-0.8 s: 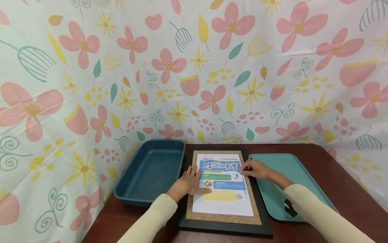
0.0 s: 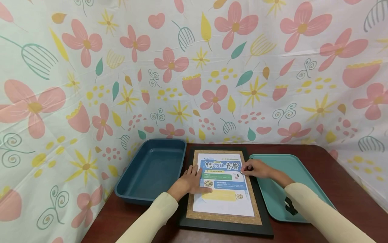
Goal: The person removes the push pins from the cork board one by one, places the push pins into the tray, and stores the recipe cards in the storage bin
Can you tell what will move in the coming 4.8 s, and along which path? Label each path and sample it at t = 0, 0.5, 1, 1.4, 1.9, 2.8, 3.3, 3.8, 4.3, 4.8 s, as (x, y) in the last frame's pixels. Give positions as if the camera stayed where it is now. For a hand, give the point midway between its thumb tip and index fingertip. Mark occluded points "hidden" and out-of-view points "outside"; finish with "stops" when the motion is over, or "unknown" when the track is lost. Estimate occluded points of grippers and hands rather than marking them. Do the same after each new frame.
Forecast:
small push pin: (242, 171) (242, 172) (242, 172) (242, 171) (244, 170) (256, 165) stops
right hand: (248, 173) (249, 174) (249, 174) (249, 173) (250, 171) (263, 168) stops

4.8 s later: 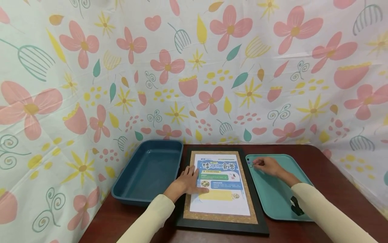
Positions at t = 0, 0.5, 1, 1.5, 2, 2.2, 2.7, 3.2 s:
colorful recipe card: (218, 182) (218, 182) (218, 182) (218, 182) (219, 180) (219, 178) (214, 171) hidden
left hand: (209, 179) (208, 178) (204, 178) (204, 180) (202, 176) (200, 172) (195, 165) unknown
right hand: (260, 166) (256, 165) (244, 176) (244, 177) (244, 177) (244, 177) (244, 165) unknown

